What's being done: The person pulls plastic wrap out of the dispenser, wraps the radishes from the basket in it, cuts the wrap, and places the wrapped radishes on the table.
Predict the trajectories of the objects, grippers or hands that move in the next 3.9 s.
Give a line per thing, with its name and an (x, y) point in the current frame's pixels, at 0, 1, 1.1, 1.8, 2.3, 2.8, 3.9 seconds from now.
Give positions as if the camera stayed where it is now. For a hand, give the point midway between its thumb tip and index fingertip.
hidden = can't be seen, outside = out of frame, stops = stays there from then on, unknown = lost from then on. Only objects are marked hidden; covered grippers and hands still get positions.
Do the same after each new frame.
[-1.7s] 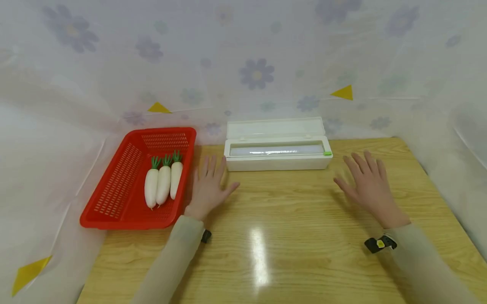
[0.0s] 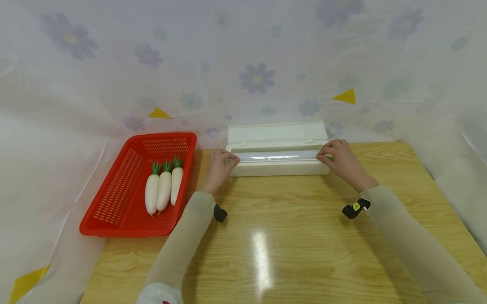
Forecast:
clear plastic wrap: (278, 157) (276, 157) (275, 156) (279, 155) (278, 154) (279, 148) (279, 141)
left hand: (241, 160) (239, 153) (240, 152) (240, 153) (237, 151) (234, 143) (228, 127)
right hand: (320, 159) (317, 156) (317, 155) (321, 147) (322, 148) (328, 139) (334, 121)

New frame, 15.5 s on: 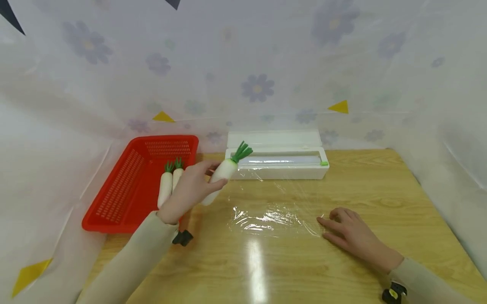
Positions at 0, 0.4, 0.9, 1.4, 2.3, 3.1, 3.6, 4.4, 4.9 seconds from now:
white radish with green top: (223, 175) (255, 192) (279, 206) stops
left hand: (227, 173) (258, 195) (282, 209) (288, 208) (286, 210) (284, 209) (283, 206) (253, 224) (241, 232)
right hand: (323, 227) (323, 227) (323, 227) (323, 227) (324, 227) (324, 227) (325, 227) (330, 237) (331, 232)

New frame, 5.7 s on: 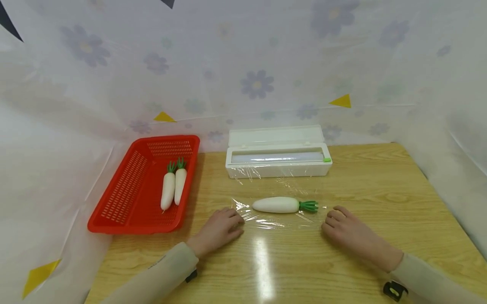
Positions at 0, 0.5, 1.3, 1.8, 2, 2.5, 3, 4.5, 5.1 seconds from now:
white radish with green top: (282, 205) (282, 205) (282, 204) (281, 198) stops
clear plastic wrap: (280, 198) (281, 194) (281, 193) (281, 190) stops
left hand: (247, 229) (248, 228) (244, 207) (245, 197) (245, 195) (244, 193) (240, 194) (278, 199) (275, 196)
right hand: (328, 228) (331, 215) (334, 207) (334, 201) (334, 199) (329, 192) (327, 193) (290, 198) (290, 197)

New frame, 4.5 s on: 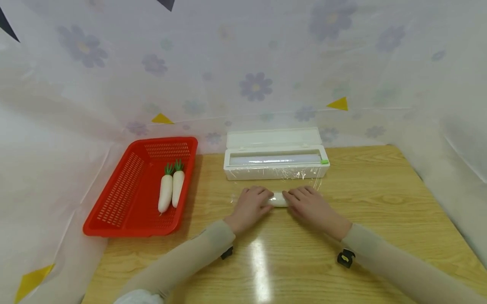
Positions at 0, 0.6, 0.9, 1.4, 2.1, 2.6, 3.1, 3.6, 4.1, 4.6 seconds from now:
white radish with green top: (280, 199) (279, 197) (280, 197) (280, 194) (279, 191) (279, 188) stops
clear plastic wrap: (278, 191) (278, 190) (278, 189) (278, 188) (277, 186) (277, 183) stops
left hand: (276, 201) (273, 198) (273, 197) (273, 195) (272, 191) (272, 187) (271, 184) (270, 183) (270, 184) (275, 183)
right hand: (288, 200) (288, 199) (289, 198) (289, 195) (291, 192) (290, 188) (292, 185) (290, 183) (290, 185) (304, 176)

